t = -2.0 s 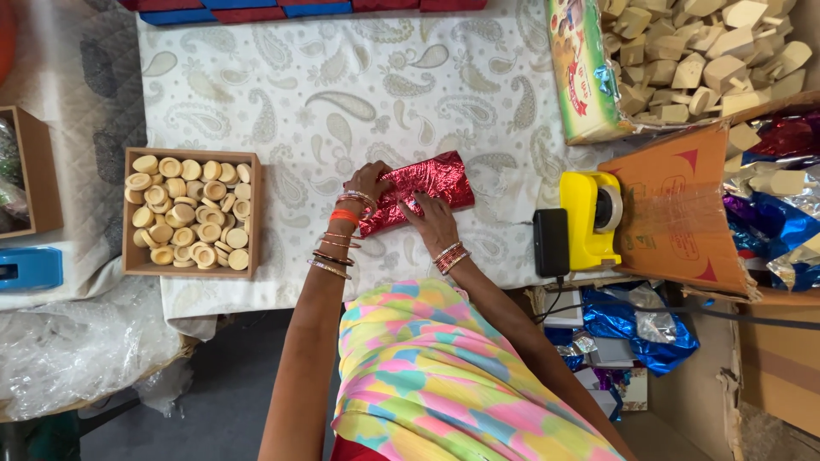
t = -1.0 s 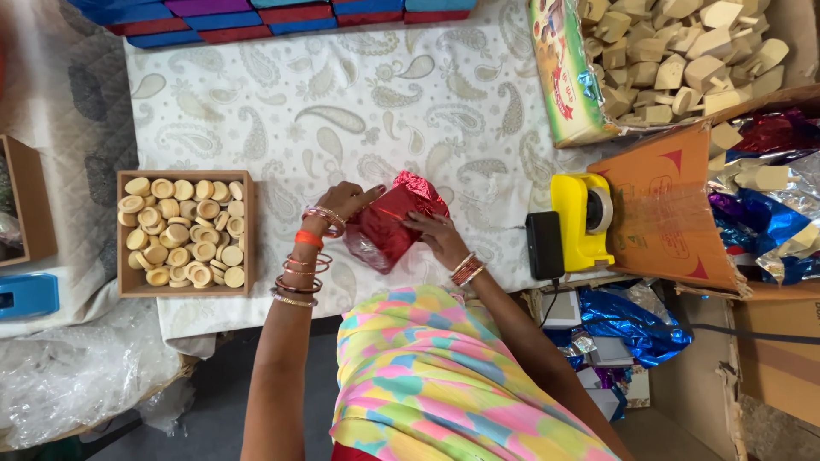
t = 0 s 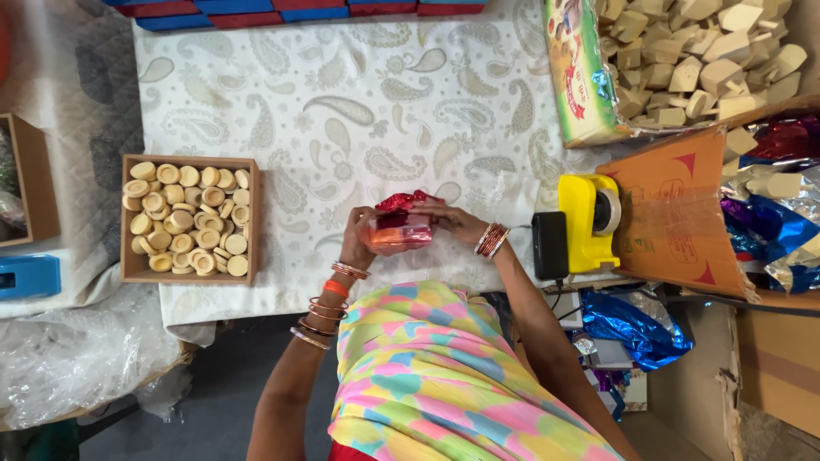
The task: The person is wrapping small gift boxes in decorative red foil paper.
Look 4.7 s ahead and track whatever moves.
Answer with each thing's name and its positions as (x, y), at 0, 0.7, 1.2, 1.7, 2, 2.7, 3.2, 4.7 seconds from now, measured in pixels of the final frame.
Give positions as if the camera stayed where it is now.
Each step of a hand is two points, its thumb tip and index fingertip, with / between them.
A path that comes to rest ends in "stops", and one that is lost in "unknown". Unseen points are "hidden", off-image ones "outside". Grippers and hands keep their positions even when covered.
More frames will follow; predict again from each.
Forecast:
small box wrapped in red foil: (401, 223) (419, 240) (419, 217) (419, 210) stops
left hand: (387, 237)/(379, 212) (402, 249)/(401, 230) (405, 233)/(404, 204) (410, 238)/(385, 211) (402, 232)/(388, 211) (397, 227)/(390, 211) (390, 226)/(405, 212) (401, 227)/(411, 211)
right hand: (428, 225)/(409, 211) (439, 247)/(432, 215) (433, 237)/(442, 190) (434, 224)/(454, 188) (435, 223)/(456, 198) (416, 199)/(414, 189) (424, 176)/(419, 170) (436, 231)/(442, 200)

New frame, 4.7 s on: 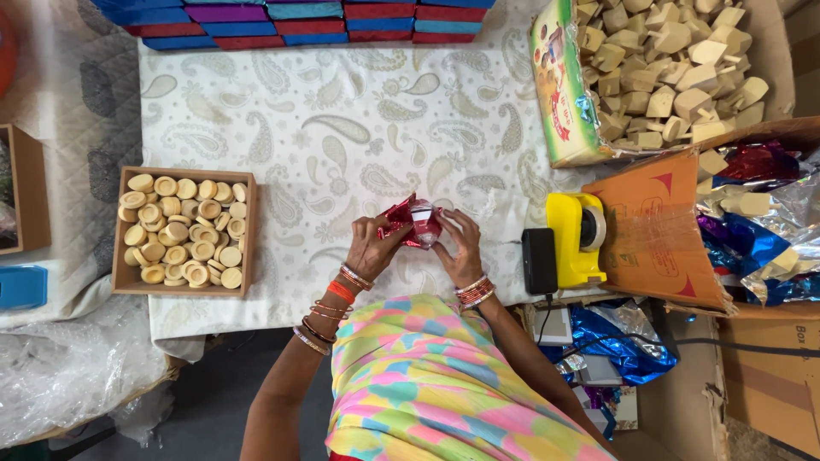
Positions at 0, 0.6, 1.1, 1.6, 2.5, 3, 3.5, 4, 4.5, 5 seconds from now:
right hand: (431, 245)/(438, 215) (434, 239)/(422, 221) (429, 239)/(418, 227) (419, 231)/(416, 211) (453, 228)/(453, 214) (423, 243)/(416, 236) (427, 240)/(416, 229) (430, 237)/(419, 233) (427, 237)/(419, 231) (425, 233)/(419, 227)

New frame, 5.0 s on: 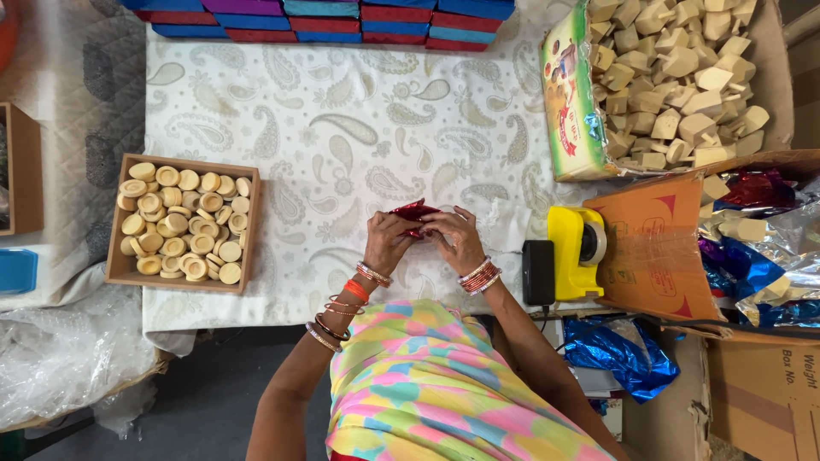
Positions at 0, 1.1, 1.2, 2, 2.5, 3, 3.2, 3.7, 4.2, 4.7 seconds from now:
left hand: (414, 241)/(417, 225) (410, 237)/(421, 228) (405, 237)/(417, 218) (410, 233)/(402, 201) (412, 234)/(401, 206) (410, 236)/(404, 221) stops
right hand: (429, 235)/(424, 229) (425, 218)/(415, 215) (422, 221)/(417, 215) (423, 222)/(414, 213) (424, 220)/(416, 216) (423, 221)/(415, 217) (423, 220)/(415, 217) (421, 210)/(414, 195) (424, 219)/(415, 211) (433, 221)/(419, 217)

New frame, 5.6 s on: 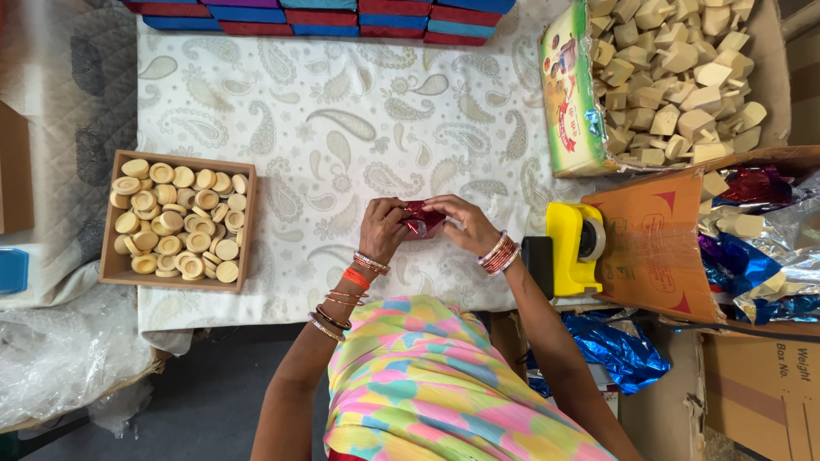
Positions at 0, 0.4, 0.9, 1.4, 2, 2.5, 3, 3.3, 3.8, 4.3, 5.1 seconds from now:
small box wrapped in red foil: (420, 219) (418, 219) (417, 220) (417, 222) (419, 219) (408, 220) (411, 220) (415, 220) (414, 218) (416, 226) (413, 238)
left hand: (408, 225)/(405, 215) (407, 226)/(406, 215) (404, 227)/(406, 213) (406, 228)/(412, 207) (406, 223)/(411, 210) (411, 230)/(407, 214) (411, 230)/(409, 220) (413, 232)/(410, 223) (412, 230)/(399, 209) (410, 230)/(404, 221) (392, 246)/(403, 248)
right hand: (446, 226)/(426, 209) (429, 216)/(421, 208) (434, 215)/(424, 209) (427, 217)/(425, 210) (434, 238)/(413, 203) (423, 215)/(419, 210) (420, 215)/(416, 207) (422, 216)/(418, 208) (419, 213)/(416, 206) (419, 228)/(417, 219) (417, 267)/(413, 260)

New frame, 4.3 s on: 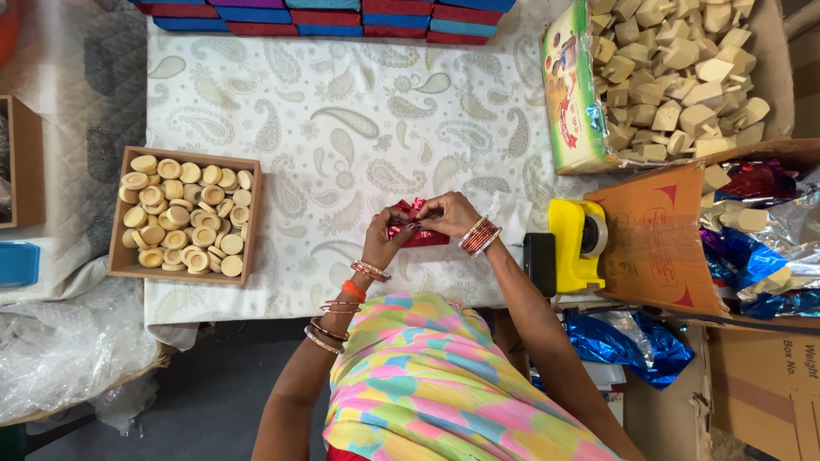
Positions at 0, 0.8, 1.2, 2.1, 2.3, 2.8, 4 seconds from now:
small box wrapped in red foil: (418, 224) (415, 236) (416, 236) (407, 215) (405, 203) (405, 197) (399, 199)
left hand: (412, 228)/(406, 219) (394, 244)/(405, 247) (405, 269)/(399, 243) (401, 250)/(396, 226) (402, 238)/(392, 213) (401, 235)/(379, 211) (202, 314)/(219, 321)
right hand: (421, 226)/(419, 218) (419, 265)/(415, 258) (417, 275)/(415, 266) (428, 235)/(424, 225) (426, 243)/(422, 227) (411, 247)/(407, 236) (407, 248)/(402, 238)

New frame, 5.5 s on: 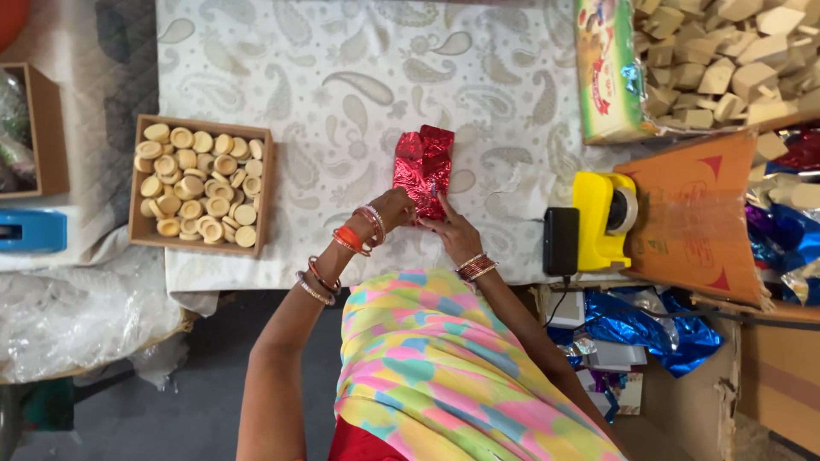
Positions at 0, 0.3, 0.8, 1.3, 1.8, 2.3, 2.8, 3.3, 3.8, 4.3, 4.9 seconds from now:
small box wrapped in red foil: (423, 174) (423, 174) (422, 175) (422, 175) (424, 176) (424, 179) (420, 181) (424, 170) (430, 189) (413, 210) (436, 201)
left hand: (411, 219)/(411, 216) (412, 216)/(414, 214) (415, 215)/(413, 210) (415, 210)/(416, 205) (410, 216)/(407, 165) (410, 199)/(404, 168) (392, 171)/(387, 176) (408, 180)/(396, 170) (440, 219)/(406, 186) (399, 203)/(392, 166) (419, 219)/(408, 178)
right hand: (434, 229)/(420, 219) (433, 229)/(420, 220) (434, 227)/(421, 219) (434, 229)/(421, 220) (435, 230)/(422, 220) (436, 230)/(423, 220) (445, 204)/(460, 178) (449, 188)/(455, 158) (449, 179)/(442, 158) (441, 184)/(439, 160) (442, 244)/(469, 192)

